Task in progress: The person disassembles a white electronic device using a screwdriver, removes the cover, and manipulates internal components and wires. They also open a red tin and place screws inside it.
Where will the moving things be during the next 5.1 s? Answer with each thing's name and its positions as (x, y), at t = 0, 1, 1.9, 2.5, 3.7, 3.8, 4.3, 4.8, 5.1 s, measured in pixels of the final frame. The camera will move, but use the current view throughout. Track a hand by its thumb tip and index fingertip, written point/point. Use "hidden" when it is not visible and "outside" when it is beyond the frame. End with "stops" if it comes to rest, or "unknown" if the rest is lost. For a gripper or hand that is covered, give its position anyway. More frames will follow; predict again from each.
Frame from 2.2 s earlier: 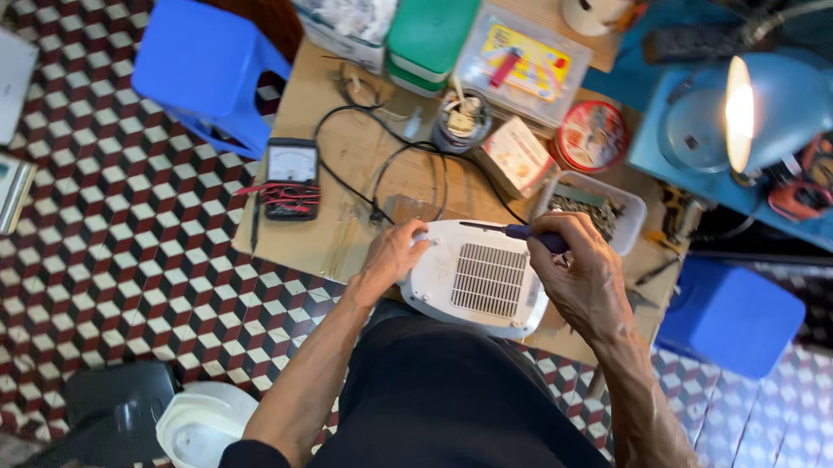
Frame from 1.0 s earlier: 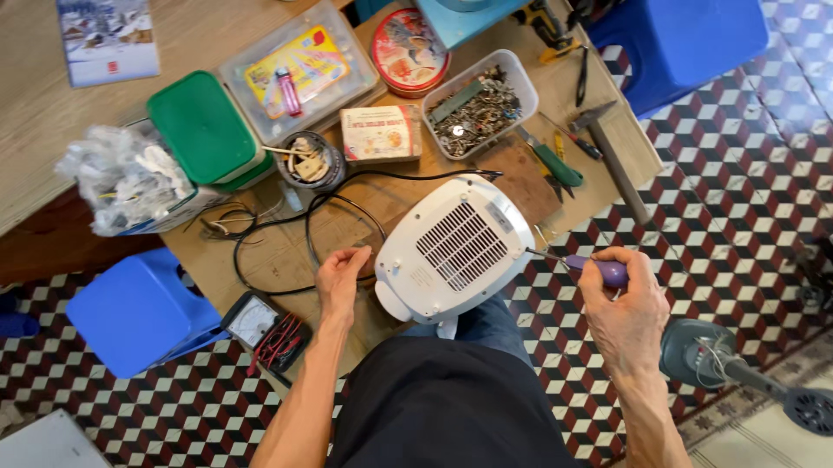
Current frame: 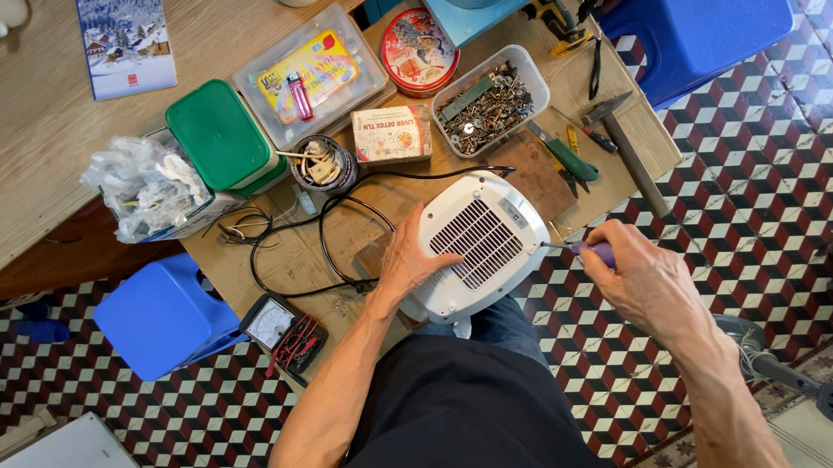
purple-handled screwdriver: (582, 248) (576, 257) (555, 256) (551, 242) (549, 237) (548, 237) (552, 228) (567, 246) (568, 253)
white electronic device body: (471, 252) (458, 252) (454, 251) (451, 246) (449, 243) (450, 243) (456, 248) stops
left hand: (461, 262)/(417, 203) (451, 258)/(409, 200) (449, 258)/(411, 199) (529, 277)/(539, 240) (540, 253)/(543, 238) (541, 252)/(543, 238) (548, 250)/(548, 240) (552, 245)/(542, 236) (558, 247)/(547, 238)
right hand: (583, 254)/(592, 247) (562, 244)/(591, 265) (540, 263)/(554, 262) (543, 252)/(548, 238) (552, 207)/(534, 239) (542, 217)/(530, 240) (559, 212)/(547, 223) (568, 263)/(574, 237) (567, 280)/(565, 250)

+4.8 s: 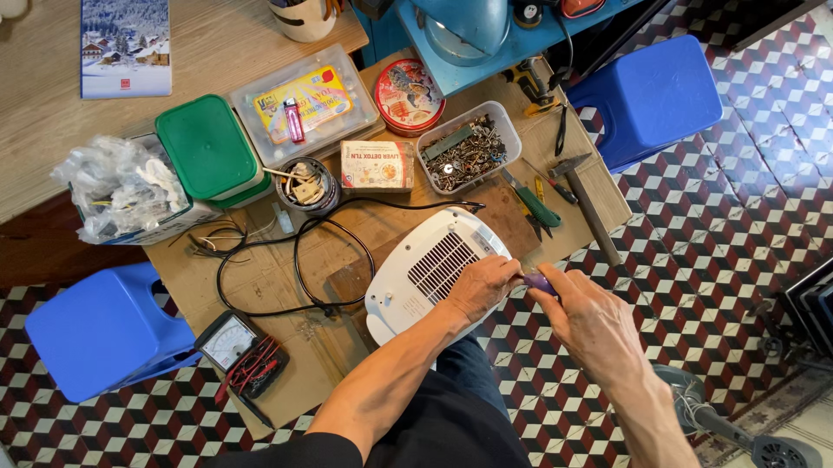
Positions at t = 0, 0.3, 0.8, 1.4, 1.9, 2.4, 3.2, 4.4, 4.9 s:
left hand: (522, 282)/(513, 273) (527, 285)/(517, 275) (524, 282)/(529, 270) (527, 278)/(522, 271) (521, 279)/(516, 268) (510, 274)/(515, 268) (491, 276)/(500, 265) (515, 282)/(516, 273) (516, 285)/(505, 265)
right hand: (535, 295)/(541, 273) (534, 311)/(533, 284) (553, 298)/(543, 277) (538, 290)/(534, 266) (549, 298)/(528, 288) (523, 270)/(548, 282) (517, 296)/(515, 278) (525, 284)/(541, 259) (524, 274)/(537, 266)

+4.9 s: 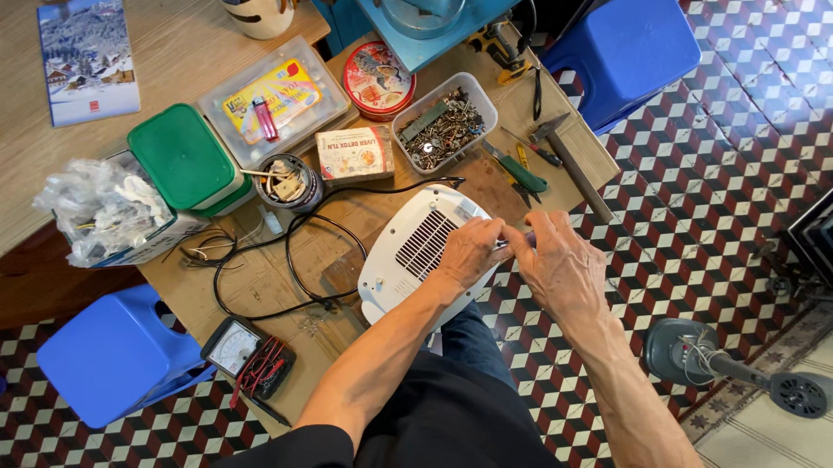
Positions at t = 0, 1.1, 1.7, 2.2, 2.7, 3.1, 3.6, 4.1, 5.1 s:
purple-handled screwdriver: (515, 242) (535, 241) (566, 260) (559, 251) (504, 180) (472, 167) (456, 180) (447, 193) (469, 189)
white electronic device body: (422, 260) (431, 254) (438, 259) (436, 270) (454, 247) (451, 239) (437, 256) (426, 266) (420, 262)
white vented cover: (424, 254) (434, 248) (441, 252) (439, 263) (456, 242) (454, 237) (442, 254) (430, 263) (424, 260)
left hand: (514, 251)/(501, 233) (501, 260)/(495, 226) (493, 253)/(494, 244) (374, 206)/(362, 192) (438, 193)/(439, 186) (442, 202)/(439, 199) (443, 208)/(439, 198) (460, 214)/(455, 198) (476, 202)/(464, 203)
right hand: (517, 238)/(530, 229) (534, 239)/(542, 233) (581, 257)/(588, 252) (585, 259)/(587, 248) (506, 187)/(514, 169) (470, 174)/(467, 162) (472, 202)/(457, 184) (466, 206)/(443, 189) (471, 192)/(475, 173)

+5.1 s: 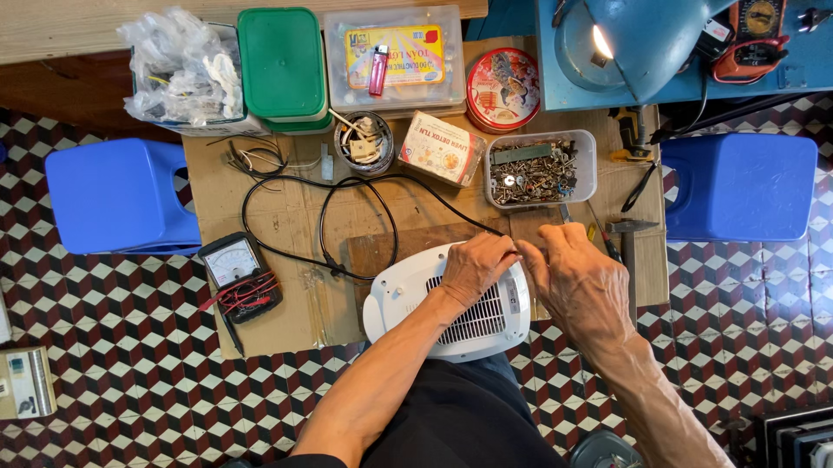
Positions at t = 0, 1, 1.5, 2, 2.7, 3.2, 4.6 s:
purple-handled screwdriver: (526, 252) (537, 251) (557, 267) (571, 304) (506, 253) (525, 333) (511, 194)
white electronic device body: (446, 302) (451, 297) (449, 302) (458, 316) (412, 338) (412, 288) (461, 253)
white vented cover: (452, 302) (457, 297) (454, 301) (463, 314) (417, 335) (413, 291) (462, 256)
left hand: (516, 257)/(506, 251) (514, 273)/(504, 235) (513, 272)/(503, 234) (437, 218)/(435, 217) (409, 344)/(406, 334) (415, 242)/(380, 202) (478, 254)/(467, 200)
right hand: (527, 257)/(540, 240) (534, 260)/(545, 234) (566, 276)/(573, 264) (594, 314)/(604, 302) (497, 265)/(502, 244) (526, 332)/(532, 317) (504, 199)/(521, 191)

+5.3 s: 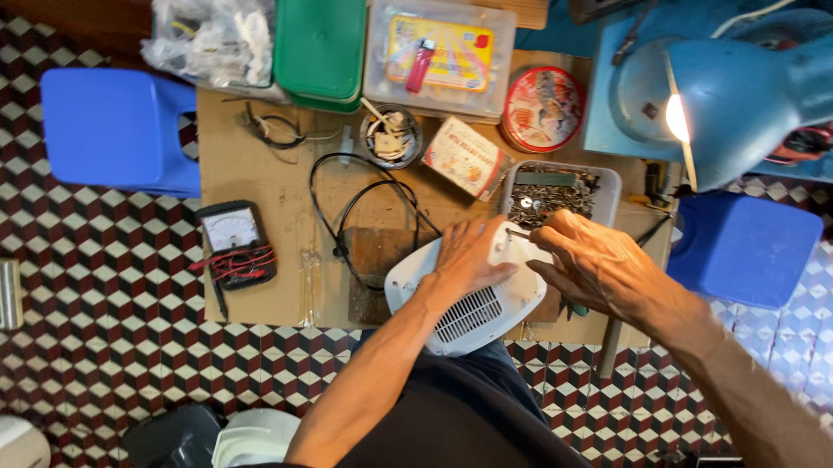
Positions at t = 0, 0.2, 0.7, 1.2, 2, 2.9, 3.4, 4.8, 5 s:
purple-handled screwdriver: (531, 237) (518, 232) (545, 234) (573, 245) (582, 244) (588, 247) (588, 254) (596, 282) (623, 298)
white electronic device body: (465, 292) (456, 289) (464, 294) (492, 299) (492, 304) (494, 311) (488, 307) stops
white vented cover: (466, 295) (456, 289) (464, 295) (492, 302) (491, 306) (494, 312) (488, 309) stops
left hand: (506, 270)/(499, 218) (524, 244)/(517, 230) (528, 237)/(518, 232) (530, 245)/(530, 237) (535, 251)/(541, 237) (533, 253)/(534, 230) (529, 246)/(525, 237) (521, 263)/(516, 229) (518, 263)/(513, 226)
right hand: (543, 263)/(541, 240) (532, 249)/(519, 216) (533, 244)/(554, 225) (545, 243)/(558, 225) (553, 243)/(567, 228) (555, 241)/(571, 237) (551, 242)/(570, 240) (575, 284)/(582, 273) (611, 302)/(615, 296)

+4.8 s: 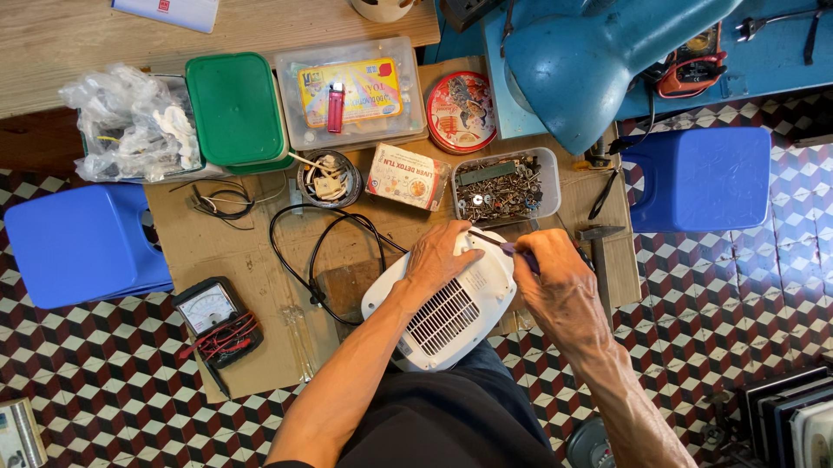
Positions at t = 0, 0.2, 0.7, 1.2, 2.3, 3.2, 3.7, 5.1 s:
purple-handled screwdriver: (513, 250) (554, 257) (573, 282) (579, 218) (578, 254) (578, 254) (578, 254) hidden
white electronic device body: (441, 300) (440, 300) (434, 295) (409, 300) (371, 288) (405, 291) (392, 288) (340, 300)
white vented cover: (442, 304) (441, 304) (434, 296) (408, 303) (406, 298) (447, 303) (449, 291) (536, 276)
left hand: (480, 255)/(467, 225) (478, 256)/(463, 224) (382, 287)/(375, 275) (353, 319)/(353, 309) (387, 353)/(327, 325) (407, 322)/(344, 268) (373, 316)/(335, 266) (318, 323)/(280, 293)
right hand: (516, 258)/(519, 246) (559, 264)/(563, 257) (586, 291)/(583, 287) (610, 228)/(608, 223) (423, 252)/(406, 247) (464, 265)/(435, 257) (480, 263)/(441, 262) (593, 293)/(583, 280)

